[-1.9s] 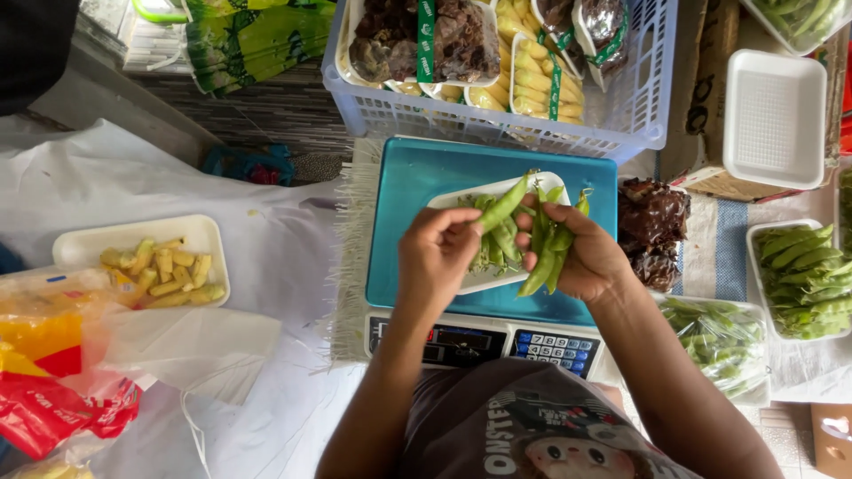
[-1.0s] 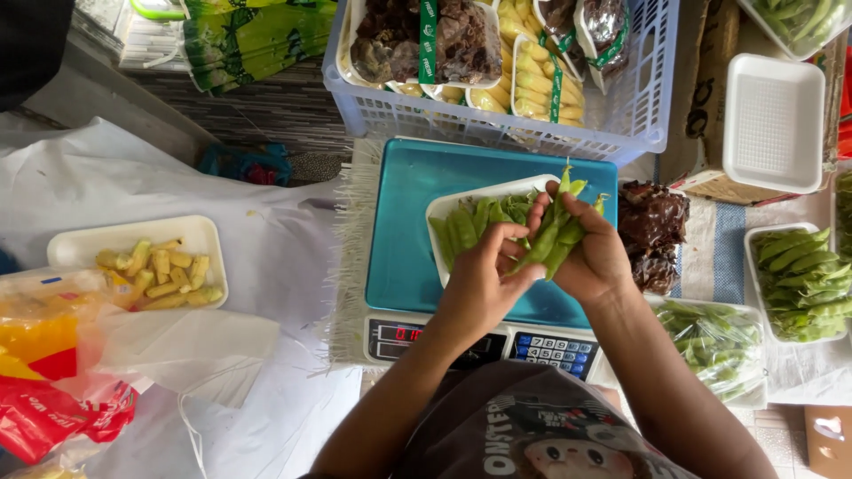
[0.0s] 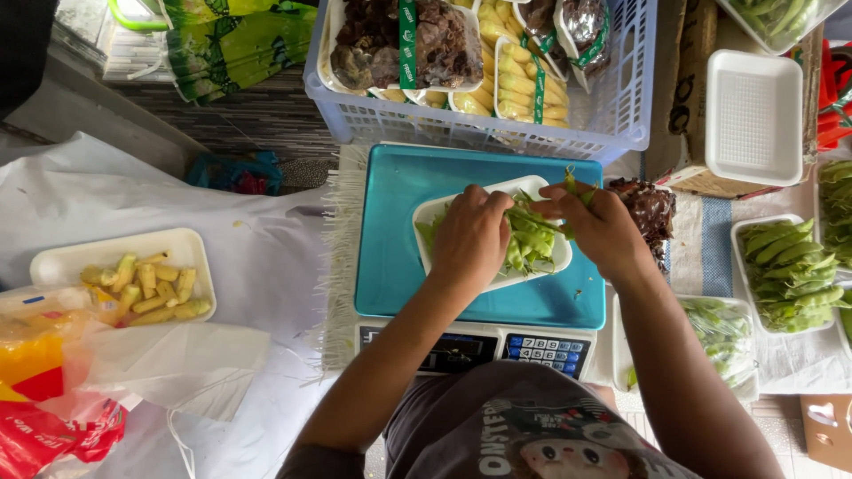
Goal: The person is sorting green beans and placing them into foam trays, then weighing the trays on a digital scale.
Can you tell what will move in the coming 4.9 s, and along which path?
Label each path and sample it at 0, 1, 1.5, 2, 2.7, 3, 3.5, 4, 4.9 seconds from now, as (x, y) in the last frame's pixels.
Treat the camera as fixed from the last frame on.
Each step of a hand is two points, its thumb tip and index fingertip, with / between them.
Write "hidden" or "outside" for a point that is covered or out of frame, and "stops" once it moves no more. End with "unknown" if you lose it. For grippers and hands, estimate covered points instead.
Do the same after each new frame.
plastic-wrapped tray of pea pods: (695, 346) (695, 346) (695, 346) (695, 346) (695, 346) (695, 346) (686, 340) (685, 339) (675, 338)
handful of green pea pods: (556, 206) (570, 204) (543, 222) (538, 221) (538, 221) hidden hidden hidden hidden
left hand: (501, 219)/(506, 204) (522, 195)/(542, 202) (519, 196)/(535, 205) (498, 183)/(525, 182) (408, 264)/(401, 263) (643, 377)/(642, 381) (656, 362)/(668, 324) (648, 356)/(688, 320) (652, 353)/(675, 320)
right hand: (555, 194)/(540, 195) (569, 202)/(577, 191) (549, 212)/(547, 205) (585, 236)/(578, 219) (731, 283)/(718, 268) (790, 336)/(783, 323) (742, 354)/(745, 337) (737, 351)/(746, 337) (728, 350)/(739, 338)

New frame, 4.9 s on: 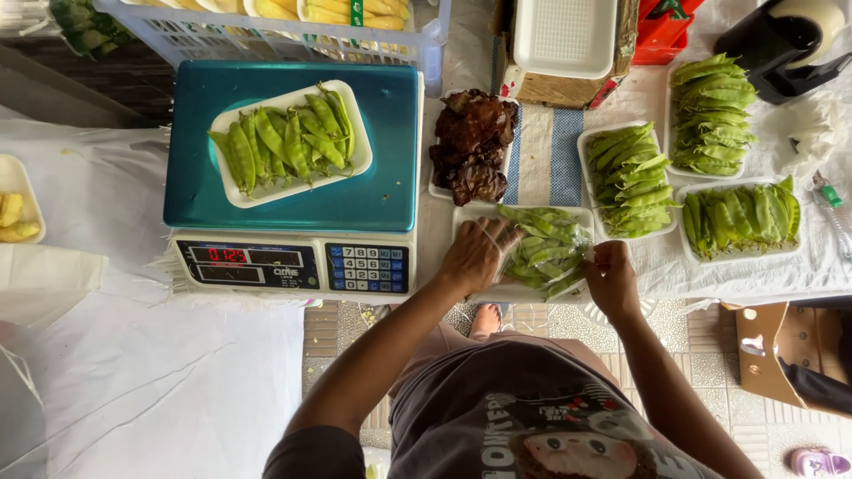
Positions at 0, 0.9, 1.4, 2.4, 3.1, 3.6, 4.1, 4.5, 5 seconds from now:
plastic-wrapped tray of pea pods: (527, 251) (539, 253) (530, 252) (532, 260) (548, 258) stops
bunch of green pea pods: hidden hidden (494, 226) (457, 261) (475, 244) (425, 198) (315, 192) (279, 185) (236, 165)
left hand: (497, 264)/(518, 231) (506, 257)/(505, 253) (488, 243)/(496, 231) (449, 265)/(440, 259) (470, 265)/(472, 276) (414, 231)/(423, 235) (279, 177)/(299, 173) (264, 165)/(281, 165) (226, 153)/(246, 156)
right hand: (581, 262)/(594, 250) (604, 254)/(595, 258) (598, 255)/(590, 259) (603, 258)/(596, 262) (547, 260)/(508, 193) (447, 143)/(425, 144) (340, 161)/(337, 163) (296, 175)/(292, 171) (301, 147)/(305, 144)

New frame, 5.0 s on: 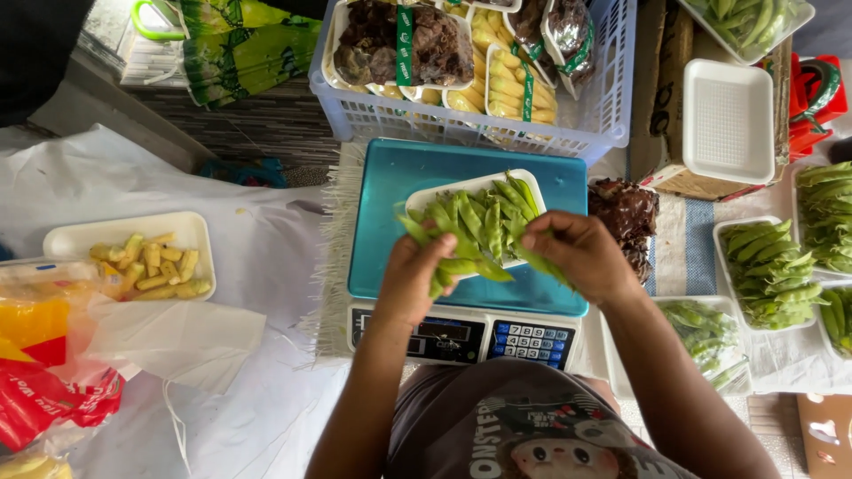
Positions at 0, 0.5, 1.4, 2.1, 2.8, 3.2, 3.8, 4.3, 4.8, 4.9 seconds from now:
bunch of green pea pods: (450, 250) (407, 243) (418, 238) (441, 233) (467, 220) (428, 211) (451, 216) (428, 219) stops
left hand: (450, 240)/(457, 242) (406, 230)/(408, 236) (425, 230)/(421, 236) (451, 210)/(444, 222) (476, 193)/(476, 203) (434, 177)/(446, 185) (464, 225)/(461, 225) (446, 208)/(449, 217) (441, 182)/(450, 203) (444, 180)/(452, 202)
right hand: (520, 239)/(520, 236) (513, 204)/(507, 197) (503, 238)/(507, 221) (534, 212)/(542, 197) (504, 236)/(499, 221) (518, 224)/(518, 216) (522, 190)/(513, 190) (511, 210)/(511, 182) (509, 203)/(507, 172) (503, 205)/(511, 178)

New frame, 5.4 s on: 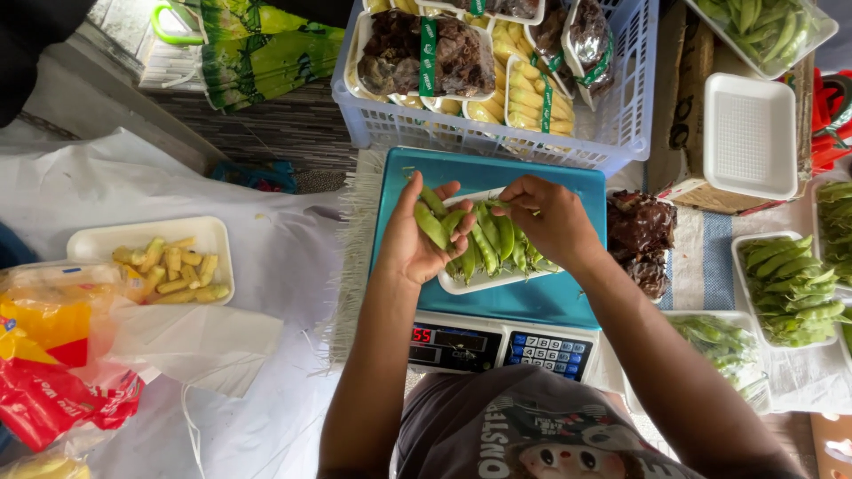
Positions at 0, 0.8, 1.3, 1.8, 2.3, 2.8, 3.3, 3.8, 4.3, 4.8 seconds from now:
bunch of green pea pods: (437, 222) (459, 228) (423, 201) (460, 244) hidden hidden hidden hidden hidden hidden
left hand: (420, 174)/(456, 189) (438, 186)/(473, 196) (440, 206)/(438, 198) (436, 238)/(439, 232) (455, 239)/(434, 217) (475, 276)/(457, 208) (478, 252)/(454, 201) (465, 279)/(453, 218) (430, 233)/(424, 218) (469, 217)/(447, 204)
right hand: (511, 208)/(499, 196) (457, 250)/(461, 212) (515, 206)/(515, 196) (506, 218)/(507, 211) (507, 217)/(508, 210) (515, 203)/(514, 194) (597, 161)/(586, 155) (493, 238)/(491, 229) (478, 261)/(487, 255) (512, 234)/(519, 230)

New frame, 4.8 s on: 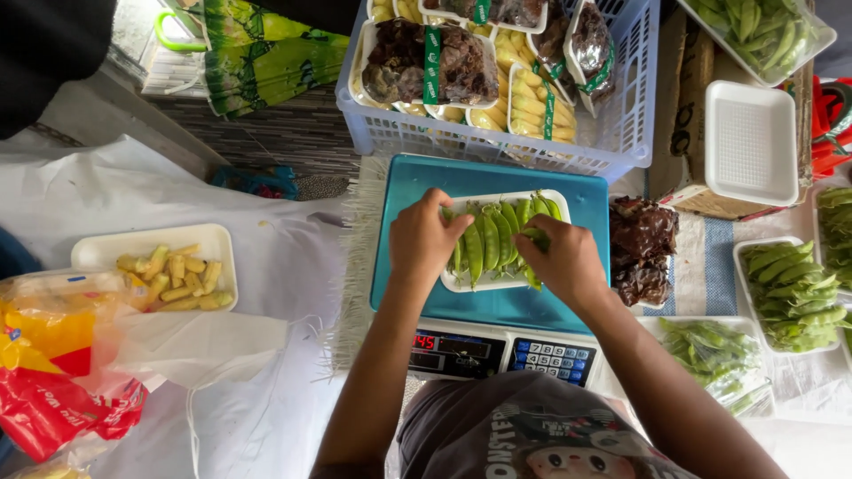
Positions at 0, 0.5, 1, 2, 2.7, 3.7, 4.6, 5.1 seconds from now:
left hand: (471, 222)/(450, 209) (476, 288)/(470, 208) (468, 290)/(470, 206) (488, 268)/(459, 263) (471, 243)/(467, 248) (462, 224)/(460, 213) (456, 236)/(441, 188) (464, 220)/(455, 202)
right hand: (515, 240)/(522, 235) (488, 231)/(493, 212) (521, 183)/(521, 188) (498, 233)/(494, 230) (508, 239)/(496, 224) (540, 201)/(532, 184) (532, 206)/(533, 194) (516, 202)/(509, 192)

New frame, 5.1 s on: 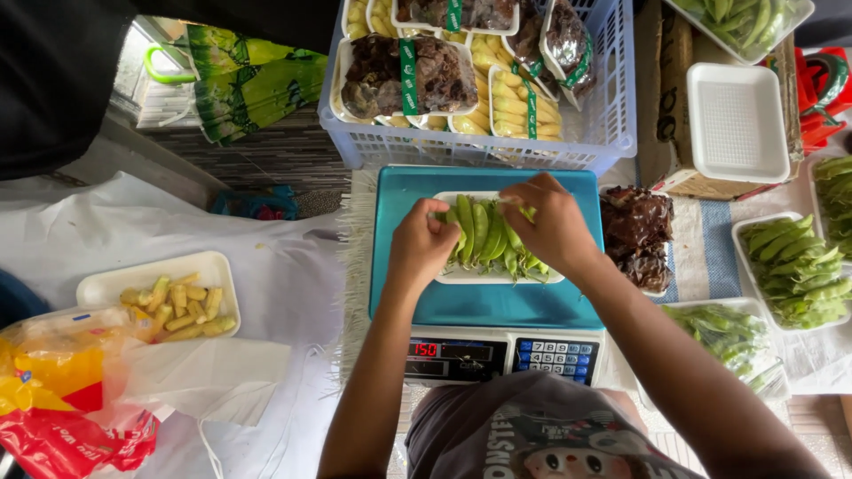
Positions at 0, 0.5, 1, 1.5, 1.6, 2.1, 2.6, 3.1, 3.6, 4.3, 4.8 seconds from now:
left hand: (455, 229)/(445, 211) (412, 228)/(415, 204) (458, 225)/(452, 207) (457, 221)/(451, 207) (453, 231)/(450, 217) (458, 238)/(454, 221) (407, 230)/(406, 221) (351, 330)/(337, 394) (652, 373)/(653, 380) (654, 357)/(664, 329) (688, 360)/(701, 323)
right hand: (505, 206)/(497, 197) (453, 205)/(459, 204) (479, 188)/(480, 196) (469, 177)/(468, 179) (495, 212)/(491, 183) (495, 247)/(500, 212) (584, 221)/(588, 197) (794, 273)/(787, 263) (786, 372)/(784, 354) (763, 381)/(768, 341) (759, 379)/(764, 340)

